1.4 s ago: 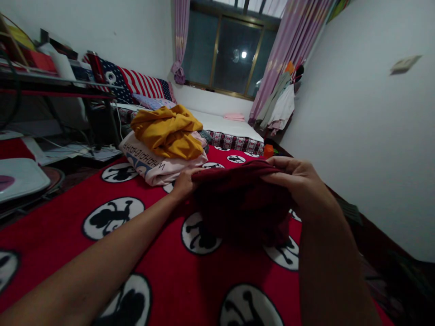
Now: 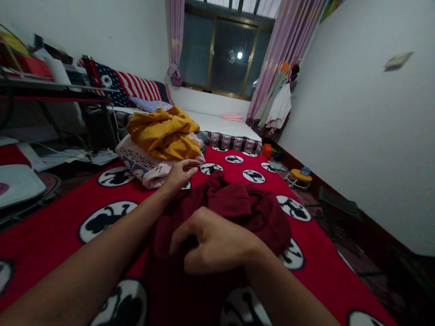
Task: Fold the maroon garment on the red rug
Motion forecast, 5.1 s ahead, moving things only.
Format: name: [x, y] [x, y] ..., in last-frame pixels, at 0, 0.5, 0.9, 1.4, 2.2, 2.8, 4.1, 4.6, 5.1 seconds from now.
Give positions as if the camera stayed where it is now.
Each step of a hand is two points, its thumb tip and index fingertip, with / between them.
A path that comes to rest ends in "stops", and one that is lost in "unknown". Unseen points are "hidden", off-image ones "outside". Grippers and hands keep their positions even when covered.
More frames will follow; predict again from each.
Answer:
maroon sweatshirt: [228, 210] [207, 268] [209, 254] [222, 261] [212, 188] [213, 195] hidden [198, 240] [208, 235]
left hand: [201, 168]/[201, 165] [216, 208]/[223, 197] [156, 150]/[153, 141] [205, 206]/[206, 203] [180, 141]/[176, 126] [144, 207]/[164, 194] unknown
right hand: [183, 263]/[171, 267] [193, 236]/[189, 223] [250, 227]/[255, 197] [276, 212]/[278, 197] [269, 170]/[275, 157] [275, 215]/[270, 208] [223, 228]/[216, 218] [222, 223]/[217, 222] [248, 184]/[245, 181]

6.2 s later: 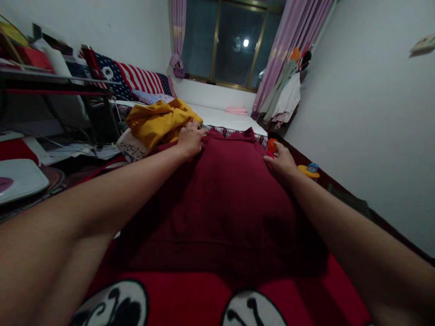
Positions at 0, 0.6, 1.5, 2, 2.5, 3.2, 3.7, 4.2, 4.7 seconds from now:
maroon sweatshirt: [224, 197] [217, 205] [216, 226] [226, 225] [227, 228] [218, 224] [219, 218] [221, 225] [222, 229]
left hand: [204, 141]/[207, 133] [146, 231]/[163, 222] unknown
right hand: [265, 155]/[271, 143] [329, 241]/[312, 220] [355, 299]/[326, 274] [263, 187]/[264, 179] [272, 180]/[274, 181] [247, 176]/[255, 173] [257, 171]/[256, 169] [239, 177]/[239, 169] [242, 188]/[245, 178]

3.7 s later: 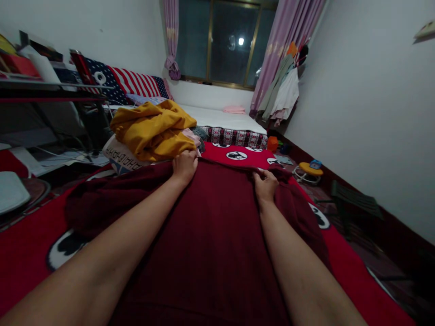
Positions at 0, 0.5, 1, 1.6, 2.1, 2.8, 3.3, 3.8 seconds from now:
maroon sweatshirt: [216, 228] [219, 236] [220, 240] [208, 240] [199, 232] [203, 244] [204, 253] [211, 254]
left hand: [197, 160]/[197, 159] [231, 195]/[231, 185] [225, 207]/[220, 188] [203, 203]/[208, 196] [124, 183]/[127, 174] [97, 84]/[90, 77] [155, 229]/[148, 222] [104, 250]/[116, 243]
right hand: [255, 173]/[255, 171] [237, 180]/[236, 172] [240, 193]/[243, 181] [221, 207]/[220, 196] [224, 206]/[221, 199] [222, 206]/[218, 208] [216, 211]/[213, 210] [229, 181]/[233, 185]

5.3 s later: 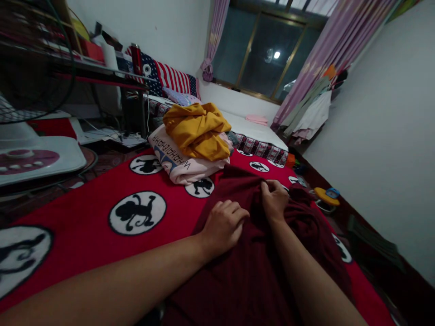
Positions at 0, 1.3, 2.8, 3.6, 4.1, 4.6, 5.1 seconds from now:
maroon sweatshirt: [253, 243] [251, 237] [253, 260] [265, 259] [266, 260] [266, 261] [259, 256]
left hand: [242, 221]/[248, 220] [240, 232]/[244, 227] [244, 226]/[236, 202] [244, 231]/[242, 212] [247, 236]/[249, 215] [249, 241]/[252, 218] [250, 243]/[249, 215]
right hand: [260, 184]/[259, 185] [228, 167]/[230, 168] [260, 258]/[238, 251] [294, 249]/[296, 229] unknown

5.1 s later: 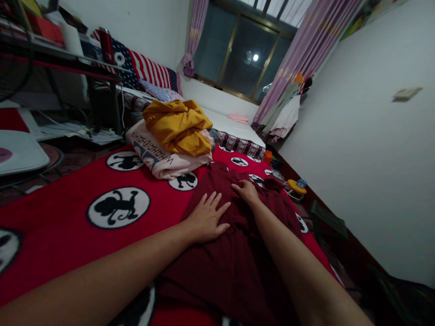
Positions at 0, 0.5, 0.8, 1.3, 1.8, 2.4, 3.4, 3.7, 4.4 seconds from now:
maroon sweatshirt: [238, 237] [242, 233] [242, 231] [237, 226] [234, 240] [241, 230] [243, 237] [233, 236] [231, 236]
left hand: [230, 226]/[230, 203] [235, 227]/[236, 202] [239, 230]/[237, 208] [238, 230]/[236, 208] [225, 208]/[229, 196] [225, 202]/[233, 197] [231, 222]/[233, 205] [192, 171]/[192, 165] [201, 191]/[195, 185]
right hand: [233, 184]/[238, 183] [234, 174]/[234, 171] [232, 171]/[232, 169] [216, 160]/[214, 164] [220, 178]/[219, 170] [242, 262]/[224, 259] [338, 180]/[337, 182] [282, 159]/[277, 157] [251, 197]/[256, 185]

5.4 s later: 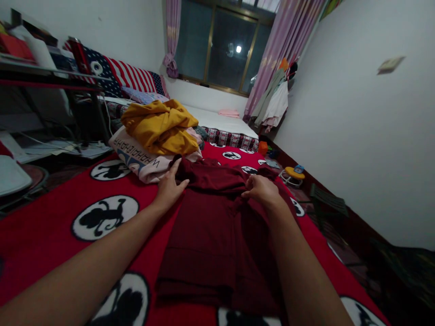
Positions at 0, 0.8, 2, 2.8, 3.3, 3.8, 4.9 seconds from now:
maroon sweatshirt: [228, 231] [236, 234] [236, 239] [227, 228] [226, 230] [228, 232] [228, 234]
left hand: [189, 180]/[182, 158] [244, 203]/[233, 203] [251, 219]/[249, 212] [213, 182]/[215, 184] [183, 177]/[174, 176] [174, 151]/[169, 153] [212, 187]/[220, 184]
right hand: [244, 195]/[247, 190] [238, 198]/[237, 199] [248, 180]/[246, 180] [231, 182]/[228, 181] [229, 183]/[227, 182] [204, 190]/[208, 193] [241, 170]/[240, 167]

